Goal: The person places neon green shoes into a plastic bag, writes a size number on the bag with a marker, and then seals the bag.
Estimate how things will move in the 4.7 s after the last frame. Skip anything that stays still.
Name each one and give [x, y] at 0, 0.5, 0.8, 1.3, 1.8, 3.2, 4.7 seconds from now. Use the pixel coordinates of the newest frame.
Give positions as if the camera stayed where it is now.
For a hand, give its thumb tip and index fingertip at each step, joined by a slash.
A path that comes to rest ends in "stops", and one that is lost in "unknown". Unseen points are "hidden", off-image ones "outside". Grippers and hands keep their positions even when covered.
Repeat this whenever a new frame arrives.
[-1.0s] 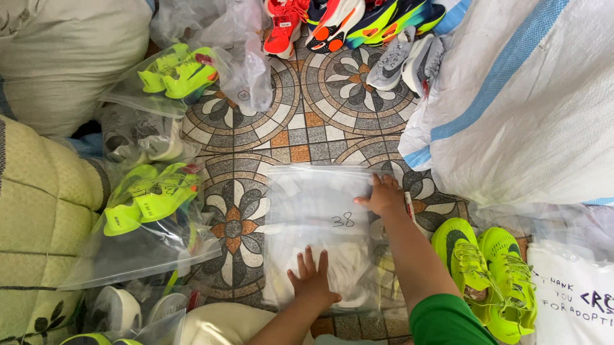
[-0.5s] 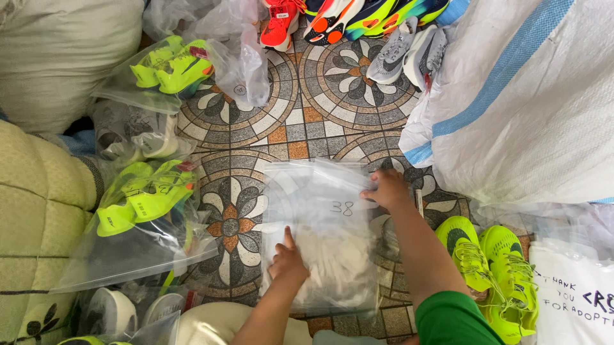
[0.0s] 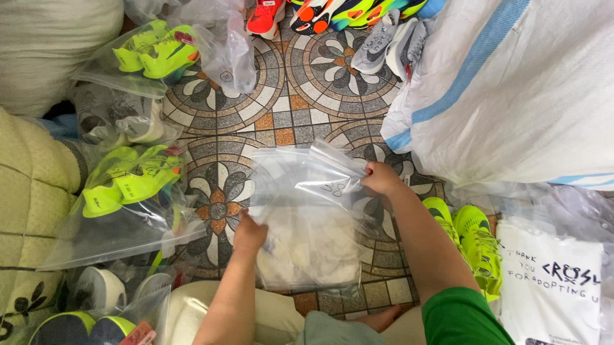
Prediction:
clear plastic bag marked 38: [309, 213] [313, 227] [306, 228] [306, 230] [310, 237] [322, 229] [315, 235]
pair of neon green shoes: [466, 244] [466, 244] [466, 244] [466, 244] [466, 244] [466, 244] [454, 246]
left hand: [269, 235]/[250, 215] [316, 240]/[310, 226] [349, 268]/[351, 262] [341, 256]/[335, 252] [332, 253]/[329, 252] [303, 236]/[295, 238] [307, 232]/[313, 207]
right hand: [360, 184]/[366, 180] [355, 235]/[365, 226] [338, 280]/[337, 275] [329, 259]/[329, 257] [326, 259]/[328, 257] [383, 242]/[376, 248] [428, 286]/[441, 275]

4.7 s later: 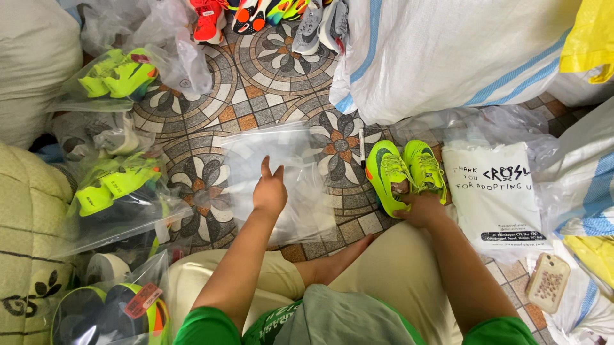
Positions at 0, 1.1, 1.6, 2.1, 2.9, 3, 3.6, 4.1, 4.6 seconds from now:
clear plastic bag marked 38: [286, 192] [280, 193] [270, 194] [272, 189] [257, 189] [257, 184] [252, 187] [249, 185] [240, 188]
pair of neon green shoes: [405, 176] [368, 202] [342, 212] [341, 211] [313, 207] [311, 209] [300, 208] [294, 208] [280, 212]
left hand: [278, 191]/[279, 169] [269, 194]/[270, 166] [283, 207]/[286, 173] [301, 221]/[311, 180] [304, 189]/[305, 182] [302, 190]/[300, 177] [302, 180]/[302, 174] [293, 175]/[299, 171] [292, 172]/[288, 169]
right hand: [390, 212]/[401, 203] [385, 219]/[407, 215] [375, 231]/[394, 232] [348, 236]/[374, 234] [317, 250]/[339, 239] [313, 253]/[333, 239] [299, 254]/[318, 240] [295, 252]/[317, 239] [283, 257]/[306, 243]

